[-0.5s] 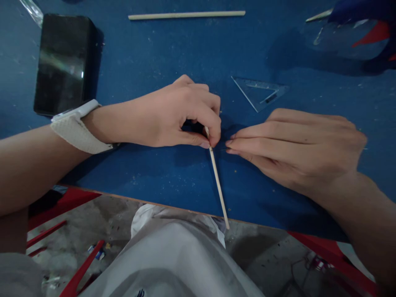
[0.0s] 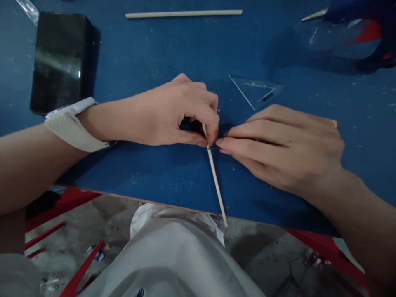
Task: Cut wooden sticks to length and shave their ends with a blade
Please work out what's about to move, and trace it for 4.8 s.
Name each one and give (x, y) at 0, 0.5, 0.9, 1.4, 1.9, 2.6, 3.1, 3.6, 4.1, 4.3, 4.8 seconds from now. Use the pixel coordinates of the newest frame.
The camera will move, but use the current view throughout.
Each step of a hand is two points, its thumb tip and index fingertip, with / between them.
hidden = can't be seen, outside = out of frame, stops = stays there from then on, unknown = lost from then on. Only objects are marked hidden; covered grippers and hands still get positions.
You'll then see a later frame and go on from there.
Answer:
yellow-handled utility knife: (273, 137) (279, 138) (285, 138) (288, 139) (289, 138) (287, 138) (288, 136) (290, 137) (289, 136) (287, 137) (279, 140)
right hand: (225, 140)/(218, 145) (231, 142)/(220, 149) (232, 141)/(231, 146) (233, 140)/(233, 147) (237, 140)/(235, 145) (234, 140)/(232, 148) (233, 139)/(234, 150) (235, 138)/(234, 150) (237, 136)/(234, 150) (236, 134)/(231, 150) (226, 142)/(222, 149)

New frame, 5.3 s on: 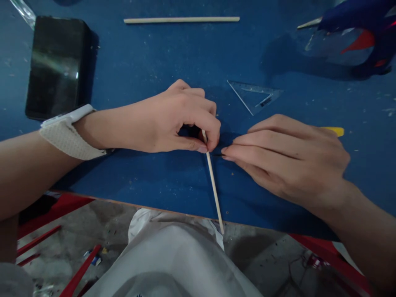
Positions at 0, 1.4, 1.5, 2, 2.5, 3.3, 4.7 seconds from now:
right hand: (227, 146)/(220, 155) (225, 145)/(221, 151) (225, 146)/(220, 153) (227, 145)/(222, 153) (227, 144)/(219, 153) (228, 146)/(221, 156) (235, 142)/(228, 152)

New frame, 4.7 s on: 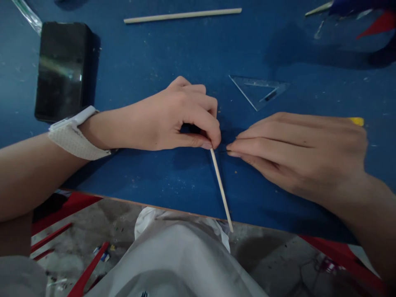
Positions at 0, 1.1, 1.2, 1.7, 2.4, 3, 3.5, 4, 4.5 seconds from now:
left hand: (223, 147)/(211, 155) (216, 141)/(210, 146) (213, 139)/(209, 146) (216, 136)/(211, 149) (212, 136)/(211, 144) (209, 136)/(210, 146) (211, 135)/(212, 145) (215, 132)/(212, 146) (212, 135)/(210, 144)
right hand: (238, 139)/(231, 150) (232, 141)/(229, 149) (231, 141)/(227, 150) (234, 139)/(228, 148) (229, 139)/(220, 148) (235, 137)/(226, 145) (237, 135)/(225, 145) (235, 137)/(228, 144) (235, 137)/(231, 143)

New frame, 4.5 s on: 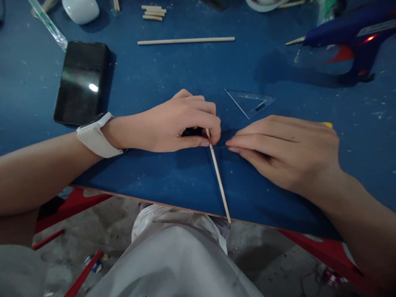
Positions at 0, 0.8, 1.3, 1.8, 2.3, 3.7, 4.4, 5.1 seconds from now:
right hand: (231, 141)/(227, 146) (232, 142)/(224, 146) (230, 141)/(218, 147) (226, 142)/(214, 150) (227, 143)/(222, 147) (237, 138)/(236, 150) (235, 139)/(235, 151) (236, 137)/(233, 153)

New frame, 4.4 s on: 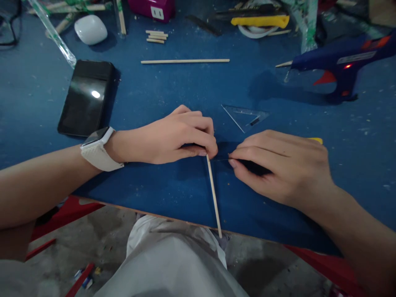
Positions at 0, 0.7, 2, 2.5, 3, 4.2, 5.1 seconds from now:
right hand: (231, 151)/(231, 163) (232, 150)/(230, 165) (232, 150)/(231, 164) (231, 151)/(231, 165) (233, 150)/(230, 163) (225, 156)/(220, 161) (226, 156)/(218, 165)

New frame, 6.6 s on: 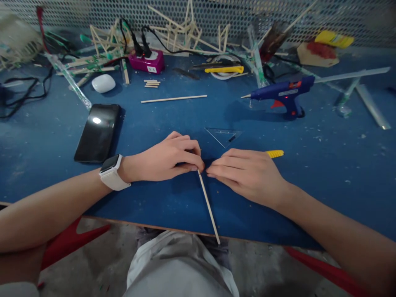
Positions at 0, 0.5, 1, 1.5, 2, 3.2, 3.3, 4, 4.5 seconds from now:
long wooden stick: (207, 203) (207, 199) (209, 199) (208, 200) (207, 192) (207, 194) stops
left hand: (197, 166)/(199, 174) (196, 164)/(199, 170) (199, 163)/(201, 171) (197, 163)/(201, 166) (199, 165)/(202, 168) (200, 163)/(199, 170) (200, 164)/(200, 172) (198, 161)/(196, 173) (197, 161)/(202, 170)
right hand: (209, 167)/(208, 173) (208, 168)/(206, 169) (212, 166)/(213, 168) (216, 165)/(214, 169) (219, 166)/(214, 170) (220, 165)/(213, 172) (220, 166)/(212, 171) (214, 168)/(207, 173) (214, 168)/(207, 165)

